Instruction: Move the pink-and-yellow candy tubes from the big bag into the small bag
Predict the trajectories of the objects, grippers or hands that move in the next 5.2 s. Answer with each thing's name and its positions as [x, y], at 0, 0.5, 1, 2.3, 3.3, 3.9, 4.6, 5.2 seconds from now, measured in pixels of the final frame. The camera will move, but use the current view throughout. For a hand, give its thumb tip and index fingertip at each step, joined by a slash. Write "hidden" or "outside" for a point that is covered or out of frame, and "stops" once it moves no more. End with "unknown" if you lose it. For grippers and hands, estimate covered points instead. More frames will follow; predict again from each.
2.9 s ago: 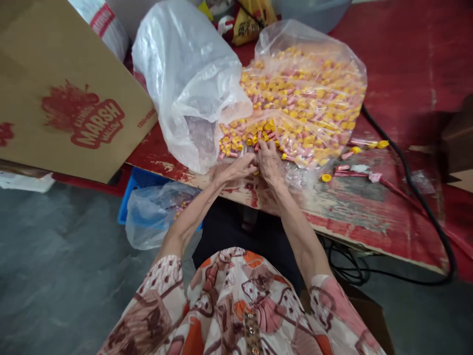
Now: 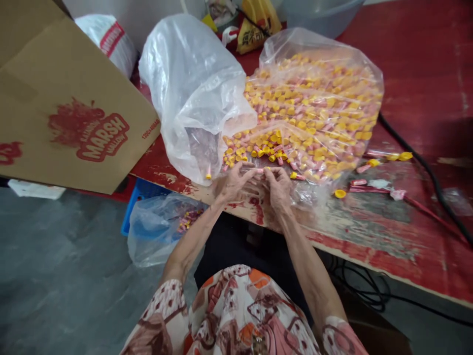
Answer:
pink candy tube with yellow cap: hidden hidden hidden hidden hidden [259, 168] [257, 185] hidden
left hand: [257, 166]/[250, 164] [262, 178]/[261, 176] [251, 189]/[252, 190] [243, 183]/[243, 180] [206, 132]/[206, 129] [241, 169]/[239, 166] [254, 181]/[257, 180] [240, 188]/[246, 183]
right hand: [267, 166]/[267, 172] [283, 162]/[279, 156] [276, 164]/[275, 164] [278, 165]/[281, 168] [268, 168]/[271, 172] [263, 164]/[265, 173] [276, 162]/[274, 161] [269, 172]/[266, 170]

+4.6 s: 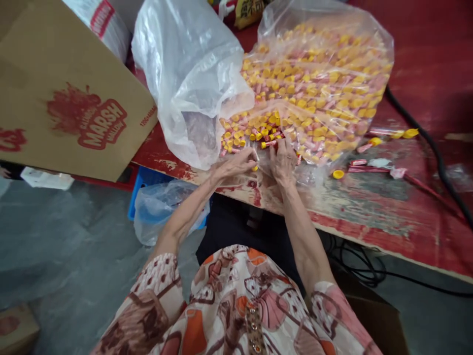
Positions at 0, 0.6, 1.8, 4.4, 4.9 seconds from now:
left hand: [251, 164]/[254, 163] [237, 171]/[243, 166] [186, 112]/[191, 96] unknown
right hand: [273, 143]/[271, 143] [266, 154]/[263, 153] [262, 171]/[254, 154] [271, 157]/[277, 149] [249, 166]/[256, 169]

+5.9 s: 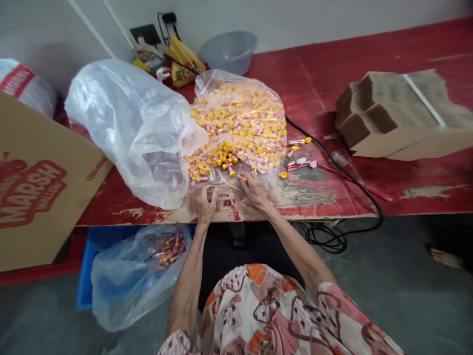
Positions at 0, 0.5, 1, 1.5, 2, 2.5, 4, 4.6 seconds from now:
left hand: [215, 187]/[214, 186] [220, 183]/[216, 185] [238, 191]/[242, 189] [236, 189]/[239, 185] [231, 195]/[233, 196] [178, 179]/[180, 177] [232, 191]/[230, 190] [229, 190]/[228, 191]
right hand: [242, 176]/[238, 175] [226, 182]/[229, 184] [246, 186]/[241, 182] [249, 186]/[244, 186] [232, 172]/[234, 172] [227, 174]/[226, 176] [254, 171]/[247, 165] [247, 177]/[245, 175]

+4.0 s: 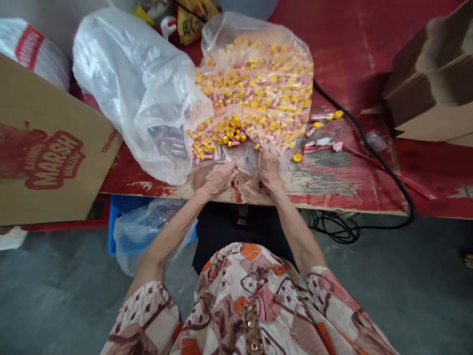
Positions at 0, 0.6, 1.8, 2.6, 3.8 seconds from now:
pink candy tube with yellow cap: hidden [228, 183] hidden [190, 196] hidden
pink candy tube with yellow cap: hidden [255, 157] [256, 159] [231, 164] hidden
left hand: [236, 172]/[234, 172] [232, 171]/[231, 173] [239, 167]/[235, 167] [187, 194]/[186, 195] [215, 168]/[214, 165]
right hand: [262, 151]/[256, 145] [253, 158]/[251, 156] [253, 159]/[250, 157] [227, 166]/[229, 166] unknown

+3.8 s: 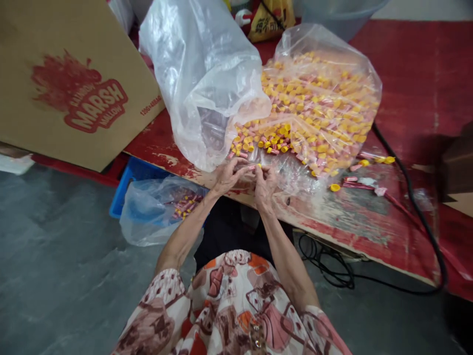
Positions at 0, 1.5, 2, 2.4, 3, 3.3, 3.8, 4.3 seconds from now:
pink candy tube with yellow cap: hidden hidden [225, 152] [243, 184] [251, 177] hidden hidden hidden
left hand: [250, 168]/[248, 164] [217, 139]/[221, 132] [227, 140]/[227, 138] [256, 168]/[252, 167] [251, 172]/[247, 171] [254, 174]/[251, 172] [265, 172]/[261, 174] [261, 170]/[262, 169]

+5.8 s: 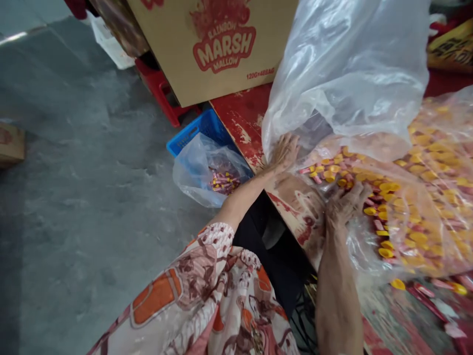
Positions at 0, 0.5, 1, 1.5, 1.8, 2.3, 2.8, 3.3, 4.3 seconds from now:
pink candy tube with yellow cap: hidden hidden hidden hidden hidden hidden hidden [305, 164] [312, 203]
left hand: [298, 147]/[299, 141] [300, 145]/[307, 133] [314, 139]/[311, 136] [331, 199]/[316, 200] [338, 205]/[316, 202] [318, 213]/[322, 217] [318, 211]/[318, 212] [304, 165]/[314, 162] [334, 197]/[327, 191]
right hand: [340, 195]/[346, 181] [343, 193]/[343, 189] [348, 204]/[345, 202] [341, 208]/[339, 206] [336, 209]/[334, 208] [350, 211]/[351, 197] [339, 209]/[350, 199] [330, 209]/[332, 196] [350, 206]/[330, 204]

